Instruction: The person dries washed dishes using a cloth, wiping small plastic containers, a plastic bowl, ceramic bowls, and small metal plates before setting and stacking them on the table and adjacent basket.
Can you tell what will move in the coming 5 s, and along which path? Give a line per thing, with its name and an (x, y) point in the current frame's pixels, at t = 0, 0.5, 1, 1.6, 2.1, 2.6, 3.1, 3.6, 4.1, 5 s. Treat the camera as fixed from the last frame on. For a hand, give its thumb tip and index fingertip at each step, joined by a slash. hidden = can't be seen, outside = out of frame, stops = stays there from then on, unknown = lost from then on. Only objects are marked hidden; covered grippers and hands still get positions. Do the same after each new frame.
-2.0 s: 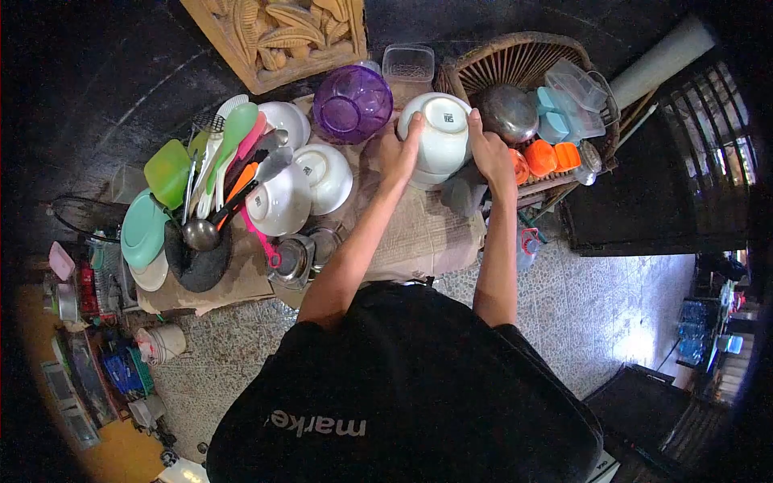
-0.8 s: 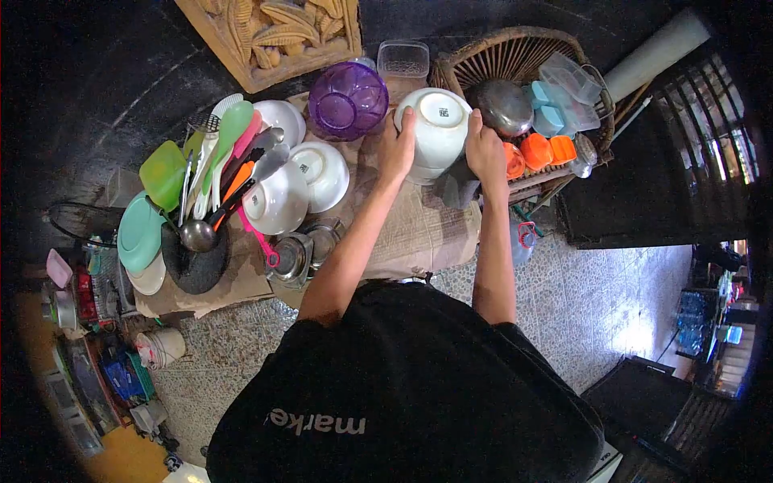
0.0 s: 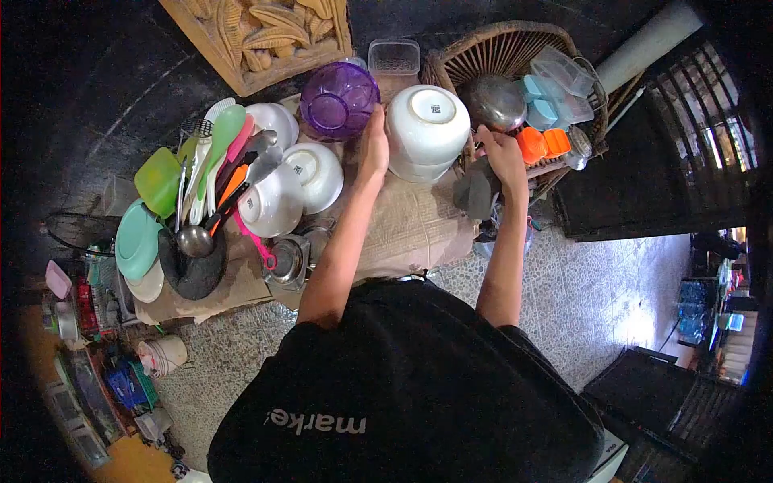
large white ceramic bowl: (269, 202) (269, 202) (269, 202) (269, 202) (269, 202) (269, 202) (271, 204) (270, 201) (277, 196) (281, 229)
dark grey drying cloth: (476, 191) (469, 189) (466, 185) (476, 187) (434, 225) (327, 228) (328, 223) (311, 224) (318, 228) (336, 283)
left hand: (373, 105)/(384, 104) (366, 107)/(385, 104) (402, 110)/(393, 102) (393, 110)/(383, 103) (428, 253)/(425, 219) (292, 220)/(287, 206) (252, 222)/(238, 212) (245, 213)/(241, 208) (231, 219)/(243, 210) (229, 252)/(250, 227)
right hand: (483, 124)/(480, 146) (476, 121)/(465, 140) (474, 118)/(468, 144) (489, 123)/(480, 141) (457, 155)/(442, 170) (335, 217)/(330, 202) (287, 191)/(302, 184) (274, 182)/(280, 190) (295, 176)/(292, 173) (317, 226)/(305, 207)

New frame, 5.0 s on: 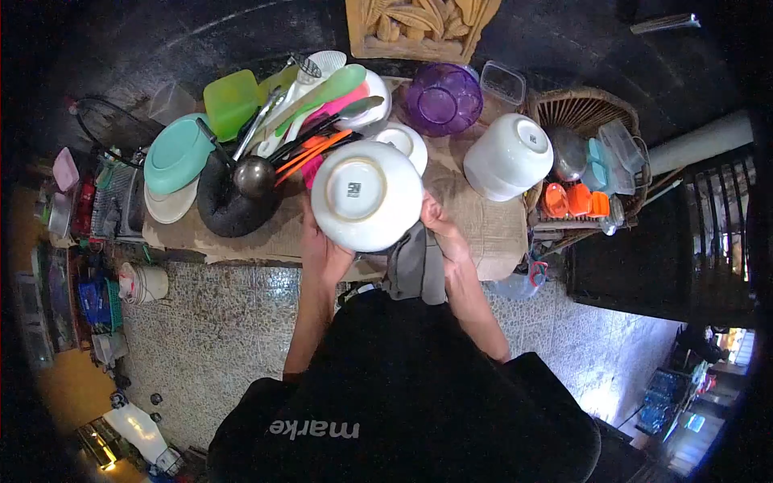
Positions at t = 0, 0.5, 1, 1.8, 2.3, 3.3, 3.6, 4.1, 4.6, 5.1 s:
large white ceramic bowl: (366, 194) (355, 211) (406, 229) (411, 236) (428, 224) (424, 195) (432, 199) (436, 170) (443, 170) (446, 244)
dark grey drying cloth: (417, 263) (465, 257) (458, 181) (400, 207) (498, 246) (463, 206) (524, 199) (457, 189) (525, 178) (494, 185)
left hand: (306, 198)/(338, 180) (289, 222)/(319, 194) (343, 223)/(389, 201) (379, 212)/(413, 201) (374, 199)/(413, 190) (379, 187)/(408, 173) (373, 186)/(409, 170) (384, 166)/(433, 150) (368, 152)/(415, 131) (395, 207)/(439, 201)
right hand: (422, 203)/(408, 182) (478, 198)/(457, 197) (460, 185)/(478, 142) (416, 240)/(398, 229) (523, 232)/(520, 224) (462, 243)/(467, 209) (542, 191)/(541, 177) (452, 230)/(436, 203) (504, 207)/(506, 182) (446, 216)/(440, 189)

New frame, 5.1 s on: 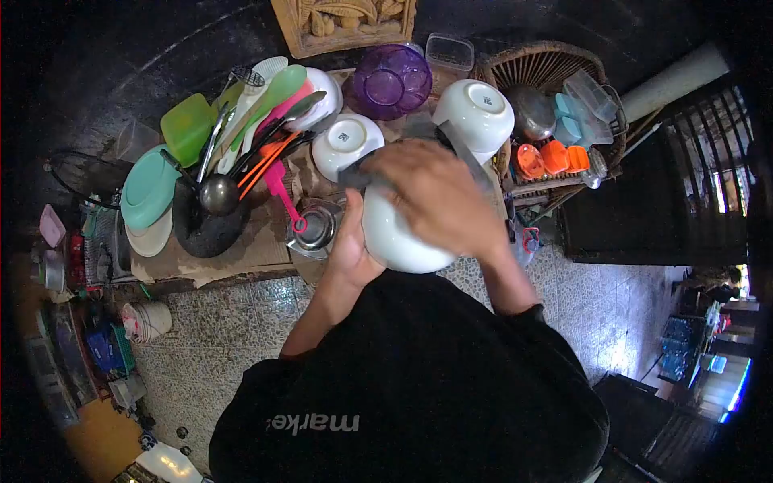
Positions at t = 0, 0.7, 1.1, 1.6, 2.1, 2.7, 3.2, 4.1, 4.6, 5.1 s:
large white ceramic bowl: (408, 223) (382, 213) (435, 219) (426, 188) (422, 185) (415, 184) (411, 189) stops
dark grey drying cloth: (435, 151) (502, 254) (467, 260) (439, 227) (432, 224) (431, 225) (406, 273) (369, 269) (358, 262) (376, 221)
small square metal plate: (312, 228) (312, 228) (312, 228) (312, 228) (312, 228) (312, 228) (313, 224) (326, 220) (326, 209) (290, 185)
left hand: (346, 195)/(390, 181) (298, 205)/(355, 179) (395, 190)/(408, 193) (415, 163)/(397, 159) (414, 165)/(391, 155) (392, 171)/(386, 160) (337, 254)/(328, 223) (340, 252)/(337, 233) (325, 243)/(329, 217) (263, 198)/(270, 187)
right hand: (389, 193)/(379, 167) (507, 215)/(472, 210) (473, 211)/(459, 210) (452, 181)/(452, 181) (440, 186)/(451, 175) (441, 188)/(454, 178) (388, 228)/(396, 228) (367, 228)/(364, 232) (362, 242)/(367, 235) (394, 201)/(382, 206)

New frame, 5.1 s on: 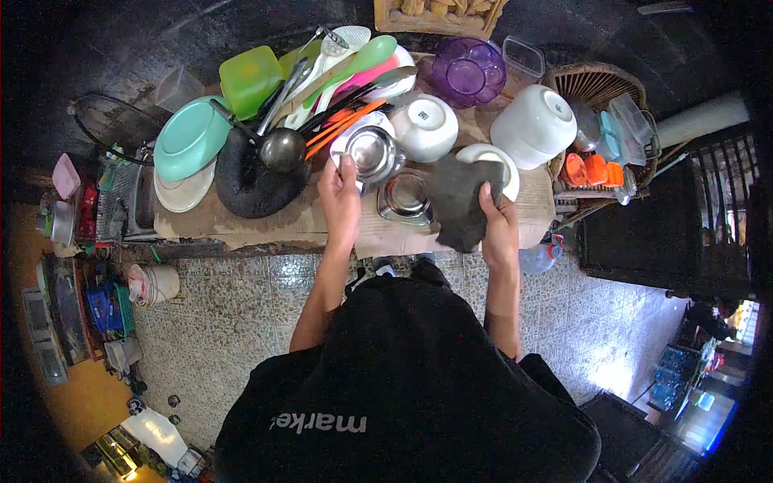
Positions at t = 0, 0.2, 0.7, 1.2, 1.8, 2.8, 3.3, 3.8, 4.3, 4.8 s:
dark grey drying cloth: (463, 199) (461, 169) (454, 165) (420, 165) (440, 153) (512, 192) (493, 215) (531, 255) (614, 232) (616, 160)
small square metal plate: (367, 152) (392, 166) (407, 157) (390, 176) (405, 185) (473, 202) (476, 170) (548, 204) (612, 190) (599, 125)
left hand: (351, 157)/(356, 149) (356, 161)/(373, 151) (374, 149)/(365, 139) (372, 143)/(410, 120) (374, 142)/(416, 132) (480, 243)/(498, 161) (479, 165)/(501, 149) (560, 240)/(568, 167) (610, 219)/(644, 169) (601, 147)/(614, 114)
right hand: (484, 183)/(468, 186) (472, 162)/(466, 163) (465, 165)/(447, 162) (421, 211)/(411, 180) (452, 188)/(428, 157) (521, 195)/(502, 189) (480, 253)/(478, 222) (565, 228)/(562, 211) (619, 204)/(614, 199) (618, 137)/(614, 140)

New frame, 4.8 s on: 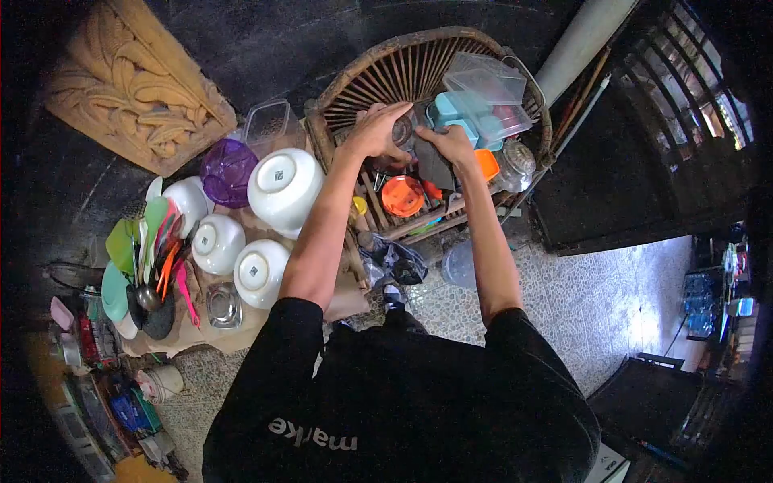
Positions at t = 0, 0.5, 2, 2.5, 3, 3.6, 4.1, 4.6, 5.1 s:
dark grey drying cloth: (435, 163) (436, 157) (231, 322) (238, 324) (222, 311) (164, 305) (174, 289) (169, 300) (185, 321)
small square metal plate: (223, 305) (223, 305) (223, 305) (218, 298) (196, 310) (185, 325) (188, 306) (199, 313) (204, 331)
left hand: (405, 159)/(411, 103) (402, 150)/(397, 93) (226, 325)/(187, 302) (228, 323)/(189, 289) (205, 336)/(164, 298) (200, 343)/(143, 308) (189, 317)/(159, 293) (163, 311)/(179, 292) (168, 321)/(186, 302)
right hand: (421, 133)/(424, 137) (424, 125)/(429, 127) (226, 311)/(231, 307) (234, 314)/(240, 310) (217, 303)/(223, 297) (183, 315)/(163, 300) (197, 307)/(174, 290) (189, 313)/(168, 295) (197, 341)/(183, 334)

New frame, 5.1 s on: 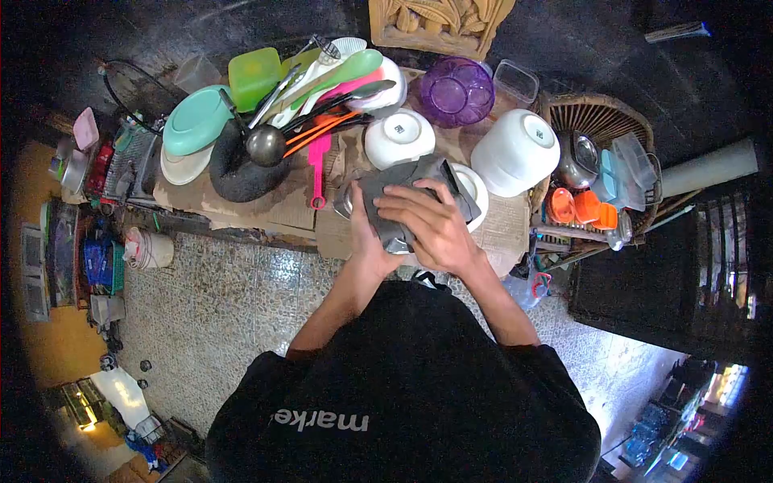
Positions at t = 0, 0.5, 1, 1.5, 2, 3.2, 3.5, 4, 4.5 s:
dark grey drying cloth: (411, 196) (443, 213) (438, 190) (476, 269) (542, 309) (605, 183) (616, 201) (635, 235) (488, 245)
small square metal plate: (396, 220) (414, 213) (401, 189) (444, 196) (536, 255) (587, 152) stops
left hand: (355, 181)/(399, 175) (377, 173)/(429, 171) (354, 165)/(385, 147) (384, 191)/(428, 153) (522, 291)/(572, 223) (583, 168)/(595, 123) (602, 172)/(612, 126) (623, 247)/(624, 196) (484, 260)/(487, 237)
right hand: (408, 227)/(391, 209) (436, 250)/(431, 241) (442, 231)/(442, 193) (517, 226)/(475, 235) (560, 270)/(552, 270) (604, 162)/(605, 165) (621, 161)/(618, 170) (665, 195)/(647, 194) (506, 221)/(505, 196)

